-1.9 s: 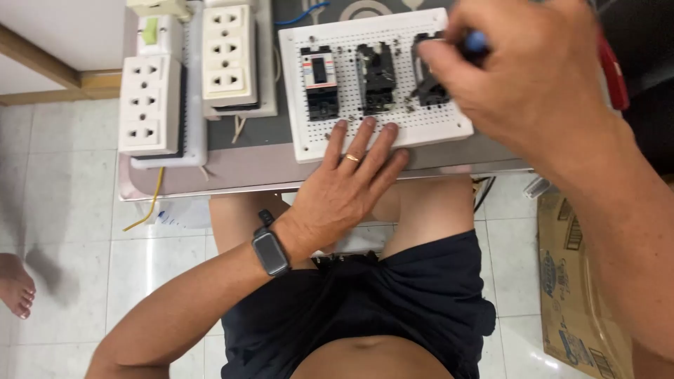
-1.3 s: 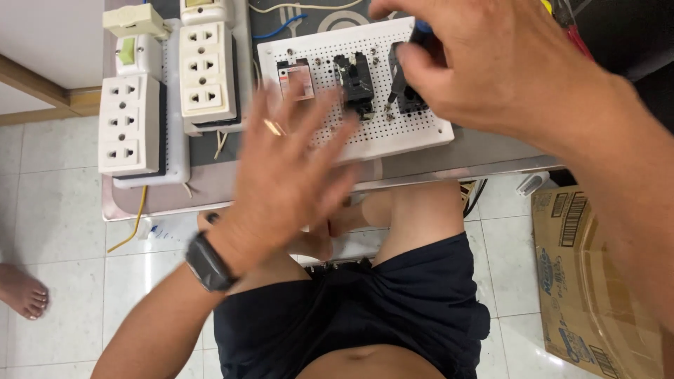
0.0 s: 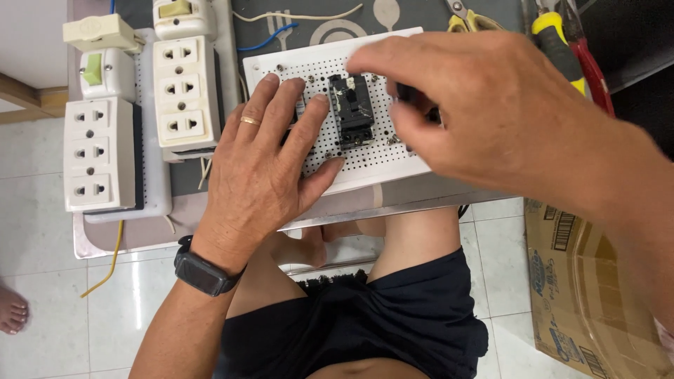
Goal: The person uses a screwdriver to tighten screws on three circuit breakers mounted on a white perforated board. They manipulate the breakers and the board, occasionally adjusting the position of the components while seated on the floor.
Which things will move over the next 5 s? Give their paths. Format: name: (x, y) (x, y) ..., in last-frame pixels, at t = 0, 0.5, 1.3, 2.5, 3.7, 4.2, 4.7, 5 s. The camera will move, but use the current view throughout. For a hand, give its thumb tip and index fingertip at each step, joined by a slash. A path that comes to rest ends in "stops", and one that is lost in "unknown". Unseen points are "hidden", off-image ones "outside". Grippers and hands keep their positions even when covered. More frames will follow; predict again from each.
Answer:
black precision screwdriver with blue cap: (406, 97) (497, 110) (493, 152) (507, 138) (479, 86) (453, 55) stops
white perforated board with circuit breakers: (345, 114) (352, 114) (360, 110) (357, 109) stops
small silver screw: hidden (397, 137) (398, 137) (422, 119) hidden hidden hidden hidden
right hand: (402, 94)/(355, 62) (490, 90)/(509, 58) (525, 144)/(550, 142) (542, 130)/(568, 127) (484, 71)/(449, 19) (469, 22)/(506, 36) (448, 56)/(453, 25) (422, 62)/(452, 35)

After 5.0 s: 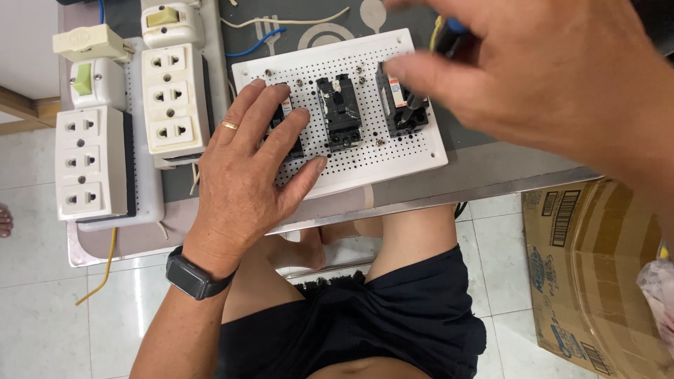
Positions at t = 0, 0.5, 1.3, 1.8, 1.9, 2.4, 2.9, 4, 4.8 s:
black precision screwdriver with blue cap: (438, 59) (432, 73) (427, 78) (436, 78) (436, 71) (436, 81) (432, 79) (433, 86) (437, 78)
left hand: (322, 153)/(304, 115) (323, 152)/(304, 114) (322, 153)/(303, 114) (322, 154)/(303, 115) (322, 153)/(304, 114) (323, 151)/(304, 114) (322, 150)/(305, 114) (325, 151)/(306, 114) (282, 346)/(262, 318)
right hand: (404, 66)/(432, 38) (434, 72)/(391, 23) (422, 78)/(375, 18) (403, 68)/(416, 36) (408, 75)/(407, 30) (398, 80)/(474, 60) (445, 52)/(399, 24) (429, 70)/(394, 47) (426, 78)/(382, 22)

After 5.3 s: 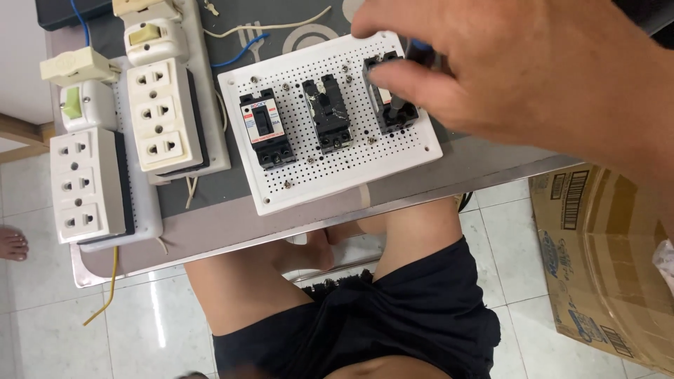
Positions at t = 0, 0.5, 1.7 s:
black precision screwdriver with blue cap: (409, 78) (409, 79) (422, 95)
left hand: outside/(294, 343) (370, 136)/(323, 59) (374, 138)/(335, 74)
right hand: (376, 66)/(379, 27) (386, 56)/(393, 56) (384, 87)/(406, 88)

